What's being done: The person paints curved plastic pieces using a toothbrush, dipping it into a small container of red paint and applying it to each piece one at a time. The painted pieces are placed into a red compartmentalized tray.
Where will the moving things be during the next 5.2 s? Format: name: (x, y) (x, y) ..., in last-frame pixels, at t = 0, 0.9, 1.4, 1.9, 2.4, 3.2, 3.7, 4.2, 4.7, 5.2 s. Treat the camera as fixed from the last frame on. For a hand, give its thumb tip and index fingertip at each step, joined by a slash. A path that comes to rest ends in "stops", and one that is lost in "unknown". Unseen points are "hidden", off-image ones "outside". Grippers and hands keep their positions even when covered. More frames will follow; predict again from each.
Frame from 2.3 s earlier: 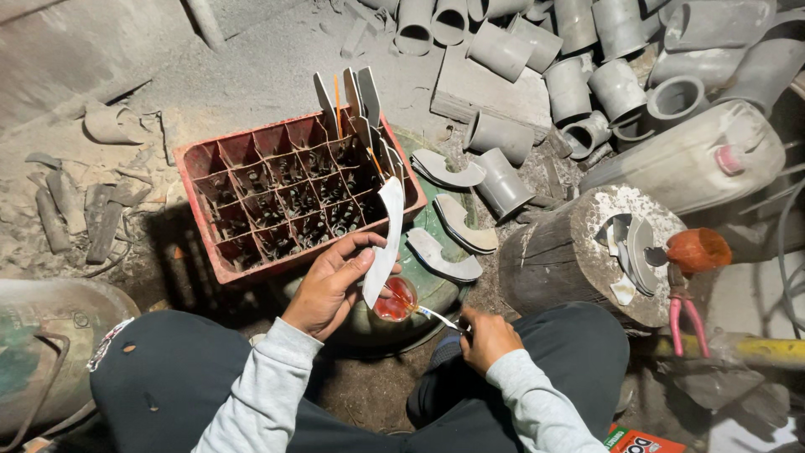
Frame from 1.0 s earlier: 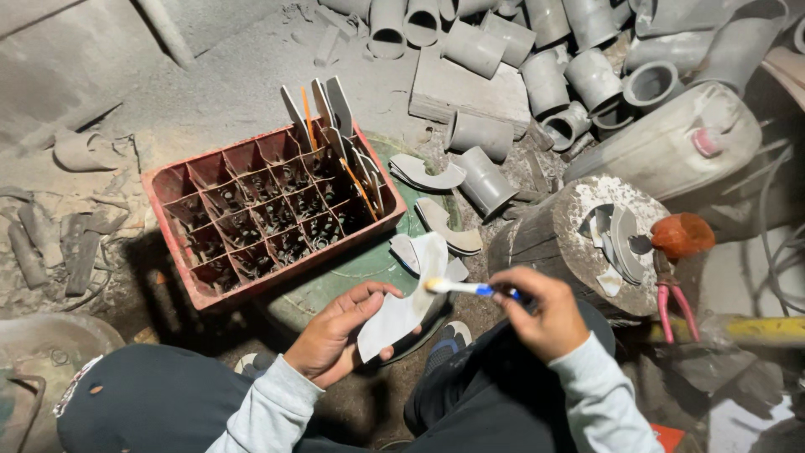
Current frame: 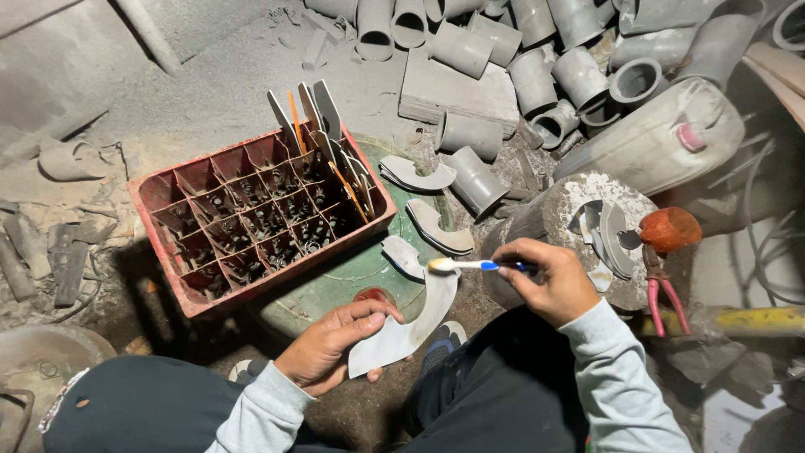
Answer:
blue and white toothbrush: (482, 266) (461, 306) (441, 320) (430, 303) (475, 286) (455, 256) (413, 308) (403, 312) (425, 332) (430, 285)
wide curved gray-white plastic piece: (421, 325) (400, 292) (392, 287) (375, 263) (394, 340) (379, 301) (353, 279) (351, 283) (349, 281) (370, 285)
left hand: (375, 316)/(397, 321) (355, 288)/(380, 288) (350, 286)/(377, 284) (376, 311)/(401, 284) (370, 329)/(402, 336) (359, 319)/(380, 296) (331, 302)/(351, 275) (330, 303)/(348, 275) (330, 300)/(348, 275) (350, 298)/(371, 284)
right hand: (506, 272)/(499, 257) (485, 317)/(479, 301) (468, 326)/(462, 313) (412, 333)/(406, 340) (473, 326)/(463, 320) (475, 277)/(473, 263) (435, 316)/(429, 299) (416, 320)/(412, 310) (443, 342)/(440, 323) (453, 299)/(448, 287)

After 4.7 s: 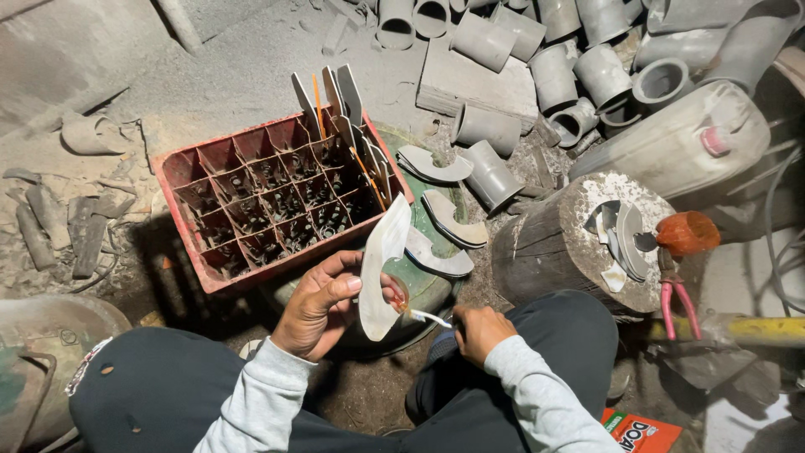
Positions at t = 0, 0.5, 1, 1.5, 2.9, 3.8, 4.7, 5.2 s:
blue and white toothbrush: (439, 321) (451, 274) (467, 255) (462, 270) (477, 259) (490, 275) (496, 237) (462, 269)
wide curved gray-white plastic piece: (375, 264) (393, 270) (394, 271) (390, 270) (394, 280) (393, 275) (394, 276) (387, 275)
left hand: (356, 281)/(373, 258) (375, 281)/(394, 269) (375, 282)/(396, 272) (373, 280)/(395, 270) (374, 285)/(397, 271) (375, 281)/(399, 269) (372, 292)/(397, 277) (364, 289)/(393, 282)
right hand: (457, 332)/(454, 313) (474, 288)/(469, 277) (483, 271)/(479, 260) (480, 280)/(477, 268) (495, 270)/(489, 258) (504, 282)/(496, 273) (508, 251)/(504, 242) (484, 279)/(478, 268)

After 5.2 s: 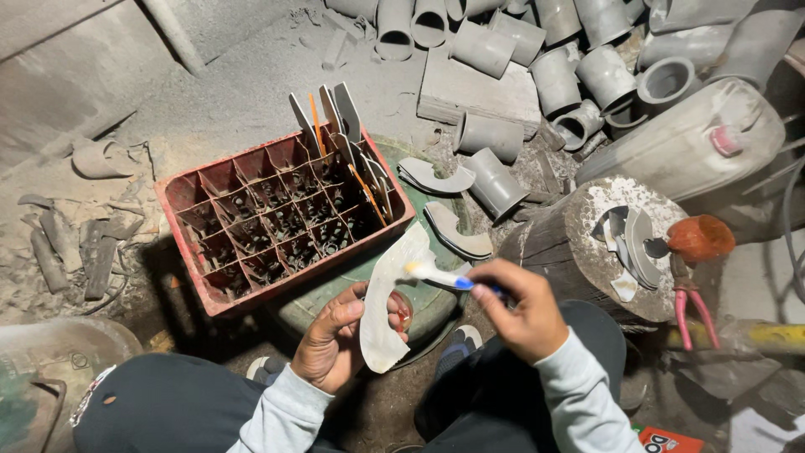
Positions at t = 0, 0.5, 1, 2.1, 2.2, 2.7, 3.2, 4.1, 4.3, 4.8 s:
blue and white toothbrush: (458, 282) (508, 245) (454, 220) (423, 222) (414, 219) (392, 129) (318, 60) (314, 73) (353, 62) (530, 203)
wide curved gray-white plastic piece: (380, 292) (389, 313) (407, 282) (398, 271) (395, 269) (382, 191) (330, 116) (336, 124) stops
left hand: (356, 308)/(387, 299) (359, 327)/(392, 303) (391, 328)/(381, 309) (381, 320)/(372, 305) (376, 317)/(371, 301) (327, 277)/(283, 232) (324, 266)/(289, 233) (335, 269)/(310, 238) (345, 276)/(329, 252) (433, 275)/(442, 267)
right hand: (480, 292)/(473, 281) (479, 295)/(460, 249) (421, 261)/(423, 235) (397, 272)/(404, 245) (390, 273)/(393, 245) (372, 185)/(372, 166) (316, 109)/(316, 90) (315, 109)/(312, 81) (351, 110)/(349, 78) (513, 225)/(516, 216)

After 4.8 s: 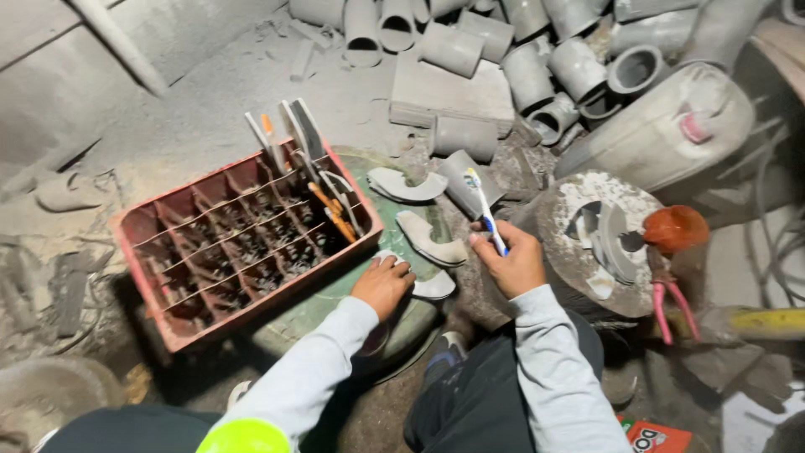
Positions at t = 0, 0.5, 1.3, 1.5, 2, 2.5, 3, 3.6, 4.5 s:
blue and white toothbrush: (488, 219) (477, 223) (380, 331) (392, 344) (412, 316) (415, 314) (424, 313) (378, 334) (412, 310)
curved gray-white plastic piece: (415, 284) (424, 281) (314, 322) (308, 317) (338, 323) (349, 330) (310, 338) (324, 336) (323, 336)
left hand: (400, 291)/(409, 283) (390, 294)/(402, 281) (311, 346)/(316, 320) (298, 333)/(314, 314) (321, 336)/(350, 336) (328, 341)/(360, 335) (287, 356)/(327, 353) (303, 353)/(339, 345) (307, 364)/(338, 349)
right hand: (472, 242)/(476, 232) (489, 244)/(490, 238) (399, 344)/(398, 324) (410, 353)/(411, 337) (429, 336)/(426, 327) (418, 332)/(417, 318) (433, 330)/(433, 315) (396, 350)/(392, 334) (422, 327)/(420, 316)

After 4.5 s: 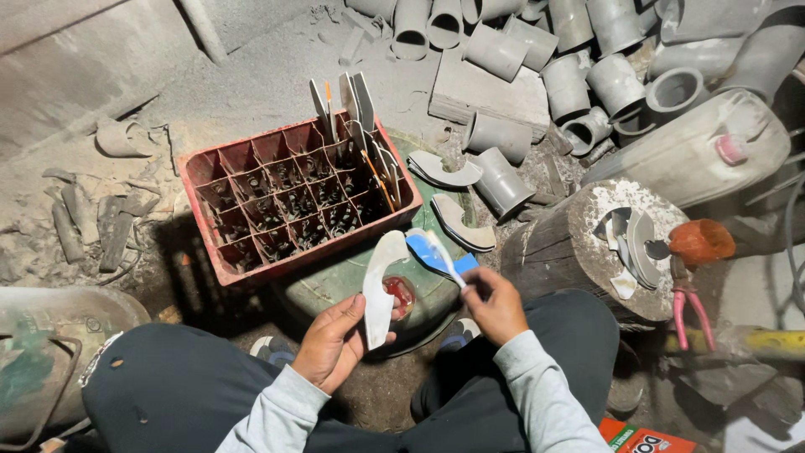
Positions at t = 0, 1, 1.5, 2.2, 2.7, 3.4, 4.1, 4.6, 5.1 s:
blue and white toothbrush: (453, 271) (440, 271) (446, 283) (433, 310) (447, 310) (452, 260) (428, 286) (462, 257) (439, 247)
curved gray-white plastic piece: (375, 277) (379, 278) (360, 261) (352, 253) (360, 258) (380, 267) (366, 265) (426, 318) (416, 302)
left hand: (359, 298)/(386, 292) (358, 301)/(384, 295) (341, 289)/(368, 282) (340, 287)/(358, 269) (343, 288)/(365, 275) (362, 300)/(390, 288) (381, 315)/(387, 269) (389, 343)/(395, 276) (389, 334)/(393, 306)
right hand: (462, 286)/(460, 277) (453, 289)/(451, 276) (456, 298)/(456, 284) (451, 320)/(452, 308) (465, 321)/(464, 307) (462, 276)/(462, 265) (422, 313)/(418, 305) (469, 284)/(456, 282) (444, 266)/(443, 269)

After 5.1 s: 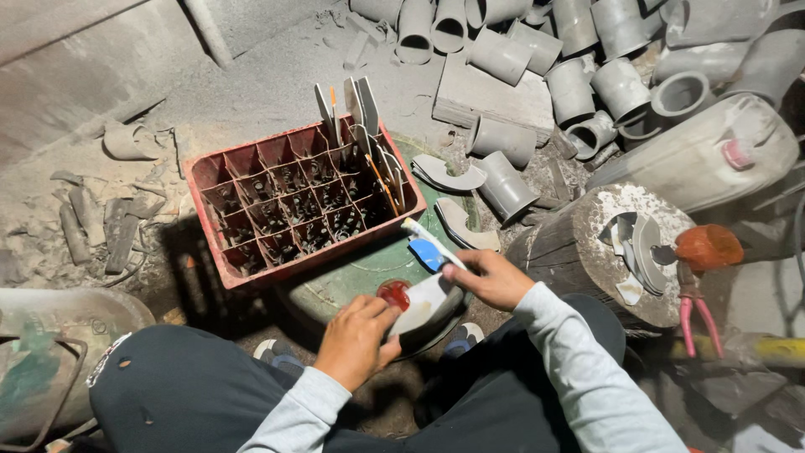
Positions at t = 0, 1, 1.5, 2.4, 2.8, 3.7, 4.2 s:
blue and white toothbrush: (444, 252) (427, 305) (422, 308) (469, 268) (478, 276) (450, 317) (482, 245)
curved gray-white plastic piece: (421, 306) (398, 296) (399, 294) (403, 294) (407, 296) (406, 300) (371, 257)
left hand: (394, 338)/(398, 310) (380, 329)/(380, 302) (381, 329)/(381, 304) (387, 331)/(385, 304) (389, 336)/(390, 305) (383, 336)/(388, 308) (346, 291)/(347, 264)
right hand: (449, 270)/(448, 273) (454, 311)/(448, 292) (456, 313)/(448, 293) (490, 285)/(487, 271) (496, 290)/(492, 275) (477, 325)/(469, 307) (496, 259)/(498, 247)

